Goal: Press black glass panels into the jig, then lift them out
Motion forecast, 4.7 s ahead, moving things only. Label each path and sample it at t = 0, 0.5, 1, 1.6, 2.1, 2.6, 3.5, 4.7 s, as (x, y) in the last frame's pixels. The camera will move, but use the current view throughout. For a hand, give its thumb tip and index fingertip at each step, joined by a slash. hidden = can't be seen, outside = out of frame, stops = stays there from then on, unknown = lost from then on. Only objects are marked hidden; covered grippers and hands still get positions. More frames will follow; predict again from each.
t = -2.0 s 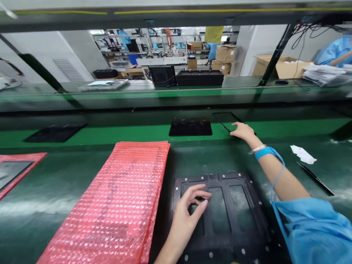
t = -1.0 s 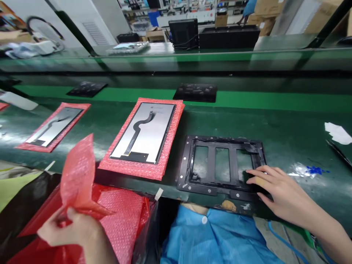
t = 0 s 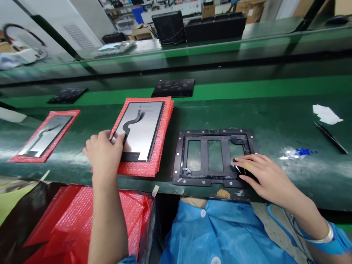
black glass display panel: (137, 131) (154, 141) (253, 136) (228, 159) (227, 158) (228, 158) (219, 155) (219, 151)
left hand: (124, 134)/(114, 133) (141, 154)/(125, 142) (183, 158)/(186, 137) (185, 158)/(185, 142) (188, 158)/(188, 142) (188, 158)/(190, 145) (192, 164)/(193, 150) (227, 145)/(227, 131)
right hand: (243, 172)/(233, 167) (229, 173)/(221, 158) (266, 145)/(264, 141) (246, 147)/(254, 143) (244, 148)/(250, 145) unknown

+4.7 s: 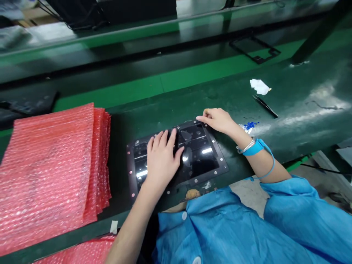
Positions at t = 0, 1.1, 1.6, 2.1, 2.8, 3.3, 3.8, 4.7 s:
thin black plastic frame: (255, 48) (255, 48) (255, 48) (255, 48) (255, 48) (255, 48) (203, 60) (182, 150)
black glass display panel: (177, 155) (168, 155) (158, 136) (156, 102) (125, 113) (14, 69) outside outside
left hand: (184, 147)/(180, 132) (116, 142)/(118, 148) (104, 143)/(108, 145) (149, 142)/(151, 146) (145, 146)/(154, 146) (115, 144)/(122, 132) (128, 146)/(141, 138) (35, 207)/(22, 184)
right hand: (197, 119)/(205, 123) (190, 117)/(200, 128) (192, 118)/(200, 138) (205, 103)/(207, 112) (204, 108)/(207, 113) (174, 83)/(178, 90) (196, 77)/(200, 69) (220, 163)/(214, 160)

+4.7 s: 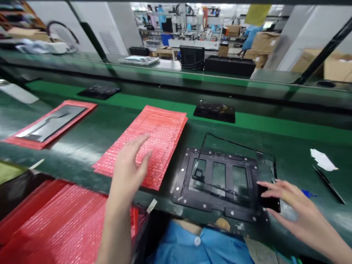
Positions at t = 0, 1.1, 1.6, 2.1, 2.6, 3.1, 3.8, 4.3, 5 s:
thin black plastic frame: (234, 172) (224, 187) (224, 187) (224, 187) (224, 187) (224, 187) hidden hidden hidden
red bubble wrap sheet: (144, 145) hidden outside stops
black glass display panel: hidden (155, 143) (155, 143) (152, 142) (166, 146) (198, 161) (246, 184) (252, 185) (250, 182)

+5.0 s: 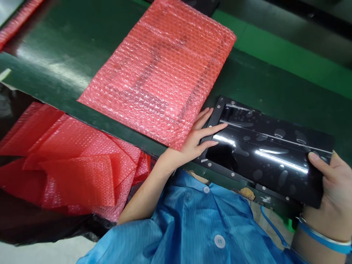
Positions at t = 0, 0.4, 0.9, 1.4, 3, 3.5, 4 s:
black glass display panel: (271, 152) (268, 153) (263, 152) (229, 143) (219, 138) (222, 116) (235, 115)
left hand: (218, 143)/(226, 127) (217, 146)/(226, 133) (218, 145)/(225, 132) (257, 178)/(279, 169) (266, 84)/(249, 87) unknown
right hand: (300, 154)/(308, 149) (298, 154)/(306, 145) (299, 149)/(311, 166) (306, 130)/(313, 140) outside/(327, 141) outside/(328, 141) outside/(332, 137)

